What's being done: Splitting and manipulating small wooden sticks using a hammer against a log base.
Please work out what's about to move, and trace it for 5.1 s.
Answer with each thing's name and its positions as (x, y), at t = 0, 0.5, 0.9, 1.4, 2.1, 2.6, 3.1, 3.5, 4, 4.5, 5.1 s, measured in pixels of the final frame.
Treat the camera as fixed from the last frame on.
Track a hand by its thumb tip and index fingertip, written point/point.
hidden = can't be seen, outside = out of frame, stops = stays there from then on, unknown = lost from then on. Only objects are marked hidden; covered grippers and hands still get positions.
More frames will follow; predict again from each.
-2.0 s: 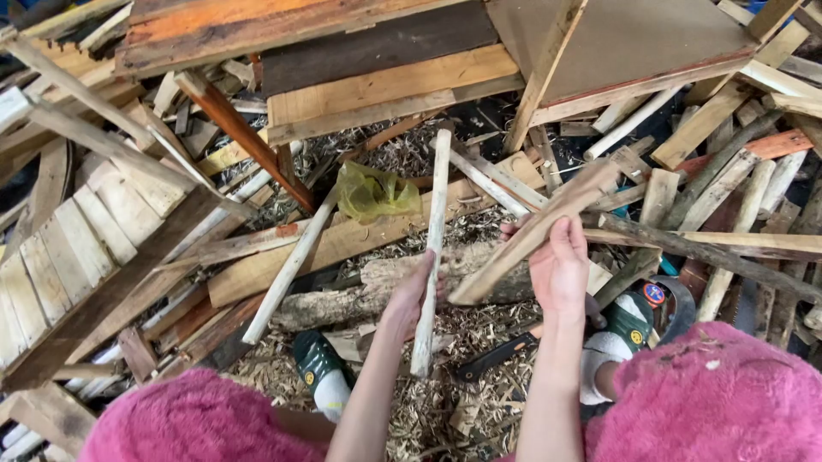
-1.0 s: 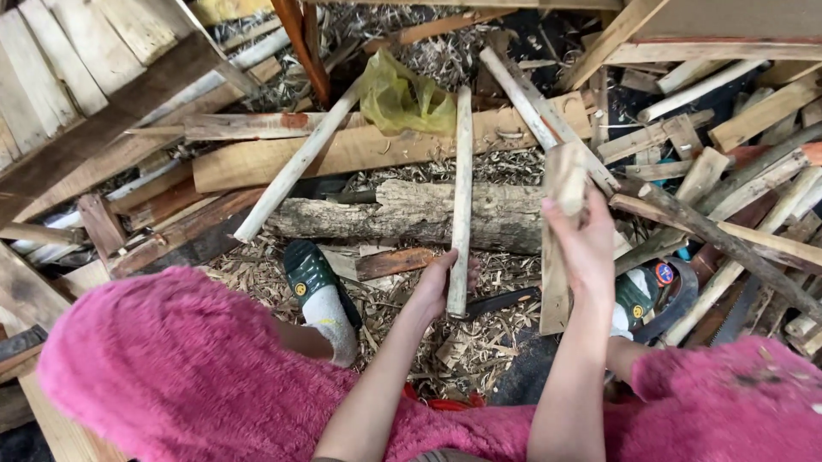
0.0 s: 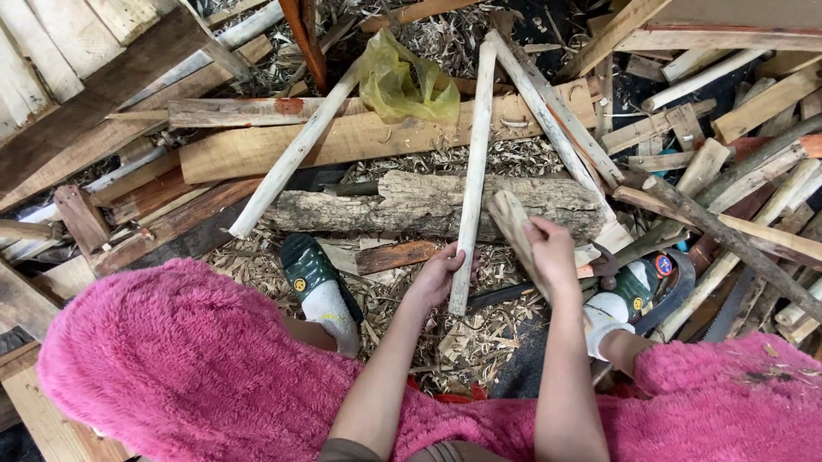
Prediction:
long peeled white stick: (474, 177) (468, 179) (519, 148) (567, 160) (652, 182) (660, 173) (506, 163) (477, 169) (478, 159) stops
short flat wooden slat: (529, 250) (552, 267) (616, 245) (642, 242) (669, 229) (671, 234) (569, 232) (531, 204) (526, 200) (529, 188) (529, 189)
left hand: (464, 249)/(467, 240) (450, 220)/(481, 229) (477, 216)/(523, 204) (533, 312)/(559, 213) (540, 335)/(580, 227) (549, 315)/(574, 253) (492, 240)/(484, 221) (480, 224)/(472, 216) (479, 216)/(478, 212) stops
right hand: (522, 226)/(520, 221) (555, 200)/(524, 204) (659, 231)/(592, 191) (620, 239)/(596, 172) (634, 212)/(634, 180) (628, 221)/(646, 172) (526, 218)/(554, 202) (506, 209)/(509, 183) (502, 204)/(491, 163) (509, 199)/(494, 168) (509, 202)/(491, 169)

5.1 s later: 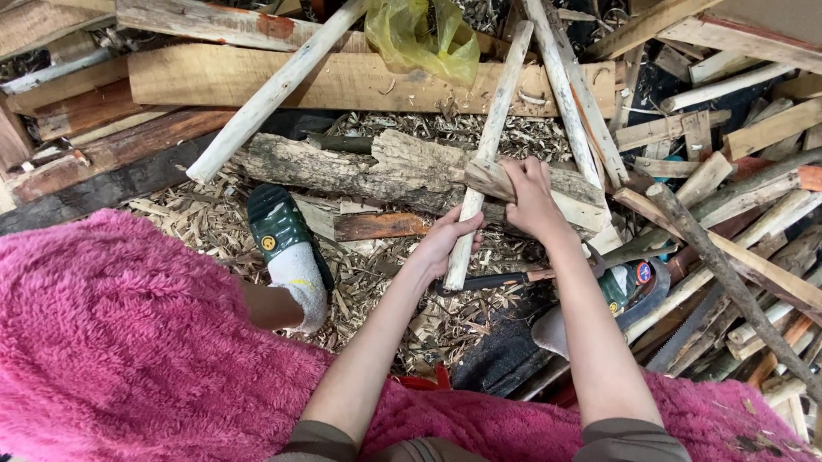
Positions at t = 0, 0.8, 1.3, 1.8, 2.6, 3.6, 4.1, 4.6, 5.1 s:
right hand: (510, 206)/(499, 166) (513, 209)/(499, 167) (521, 203)/(501, 163) (527, 202)/(502, 160) (524, 203)/(505, 158) (529, 192)/(515, 158) (524, 181)/(517, 165) (521, 199)/(506, 171) (511, 189)/(504, 172)

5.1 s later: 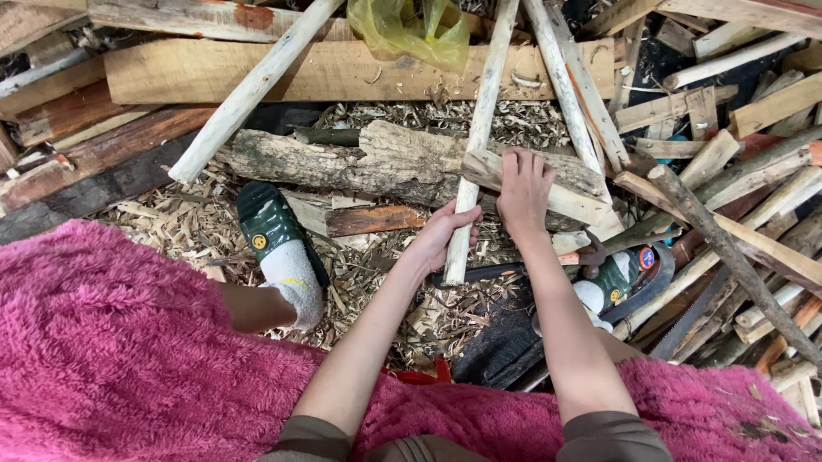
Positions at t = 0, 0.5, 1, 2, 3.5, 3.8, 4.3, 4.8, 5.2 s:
long peeled white stick: (479, 132) (479, 156) stops
short flat wooden slat: (537, 187) (530, 191) (523, 191) (526, 195) (527, 194) (523, 194) stops
claw hammer with black grip: (521, 267) (521, 267) (521, 267) (479, 321) (448, 321) (403, 202) (182, 108) (376, 215) (401, 174)
left hand: (480, 209)/(478, 202) (458, 194)/(447, 185) (508, 309)/(517, 301) (455, 325)/(472, 311) (446, 321)/(459, 320) (417, 165)/(424, 203) (15, 49)/(101, 15) (426, 209)/(402, 197) (454, 172)/(420, 163)
right hand: (511, 171)/(503, 154) (508, 191)/(496, 154) (495, 203)/(494, 159) (517, 198)/(492, 162) (521, 197)/(492, 158) (496, 204)/(486, 162) stops

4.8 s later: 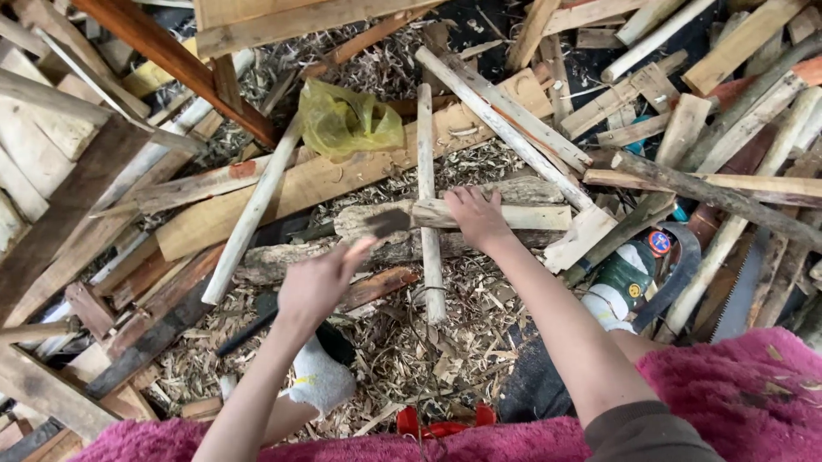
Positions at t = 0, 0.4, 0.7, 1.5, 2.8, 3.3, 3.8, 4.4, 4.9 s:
short flat wooden slat: (491, 216) (495, 209) (494, 207) (486, 206) (477, 200) (474, 213) (473, 212) (450, 229) (415, 259)
claw hammer with black grip: (321, 280) (337, 241) (348, 232) (351, 237) (352, 233) (352, 240) (355, 241) (363, 254) (352, 282)
left hand: (365, 261)/(352, 256) (384, 222)/(361, 224) (390, 215)/(372, 213) (392, 214)/(376, 212) (392, 212)/(376, 208) (394, 216)/(373, 224) (392, 213)/(376, 220) (393, 228)/(380, 235) (356, 219)/(369, 247)
right hand: (473, 227)/(448, 198) (468, 225)/(447, 199) (463, 224)/(443, 200) (464, 227)/(444, 194) (465, 211)/(443, 183) (459, 235)/(439, 202) (462, 224)/(447, 188) (444, 198)/(442, 186) (444, 224)/(469, 152)

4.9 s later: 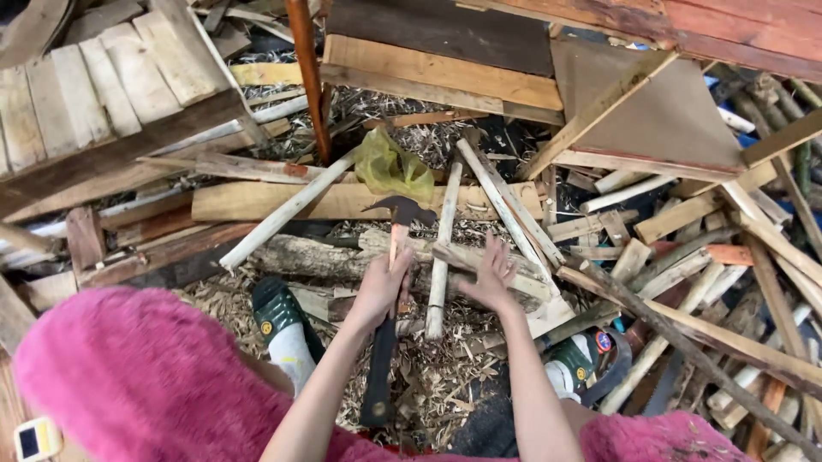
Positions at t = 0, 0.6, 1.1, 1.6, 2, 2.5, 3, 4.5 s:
long peeled white stick: (444, 241) (444, 241) (444, 241) (444, 241) (444, 241) (429, 251) (422, 254) (423, 235)
short flat wooden slat: (491, 269) (491, 269) (491, 269) (491, 269) (491, 269) (491, 269) (491, 269) (459, 270)
claw hammer with black grip: (389, 298) (413, 297) (426, 317) (465, 351) (482, 357) (476, 374) (487, 369) (493, 293)
left hand: (407, 248)/(408, 274) (428, 245)/(430, 266) (451, 265)/(454, 289) (493, 304)/(483, 319) (477, 290)/(469, 290) (436, 312)/(425, 310) (424, 322)/(418, 313) (423, 306)/(406, 303)
right hand: (454, 280)/(488, 229) (461, 362)/(464, 378) (485, 396)/(495, 392) (436, 391)/(453, 339) (461, 370)/(470, 355) (453, 393)/(460, 378) (464, 385)/(470, 374) (480, 276)/(483, 255)

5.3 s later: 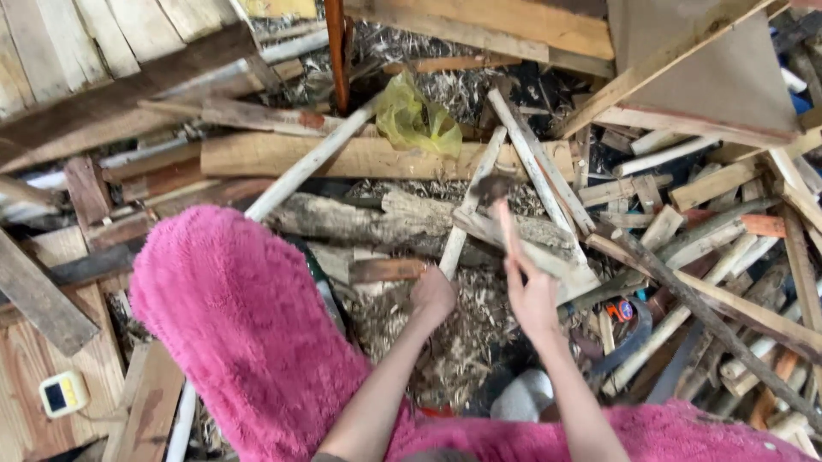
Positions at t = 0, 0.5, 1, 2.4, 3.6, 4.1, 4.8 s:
long peeled white stick: (467, 208) (469, 204) (472, 209) (481, 204) (485, 209) (486, 214) (505, 189)
short flat wooden slat: (520, 249) (514, 246) (512, 249) (531, 246) (525, 254) (526, 254) (550, 253)
claw hammer with black grip: (519, 272) (529, 268) (543, 266) (520, 276) (537, 277) (523, 290) (551, 331)
left hand: (456, 288)/(444, 291) (451, 287)/(438, 289) (453, 290)/(439, 291) (462, 288)/(446, 287) (463, 297)/(448, 296) (459, 296)/(442, 298) (452, 305)/(448, 289)
right hand: (504, 258)/(500, 244) (514, 260)/(510, 244) (531, 253)/(539, 220) (505, 271)/(500, 269) (523, 263)/(515, 257) (514, 282)/(517, 258) (549, 323)/(553, 316)

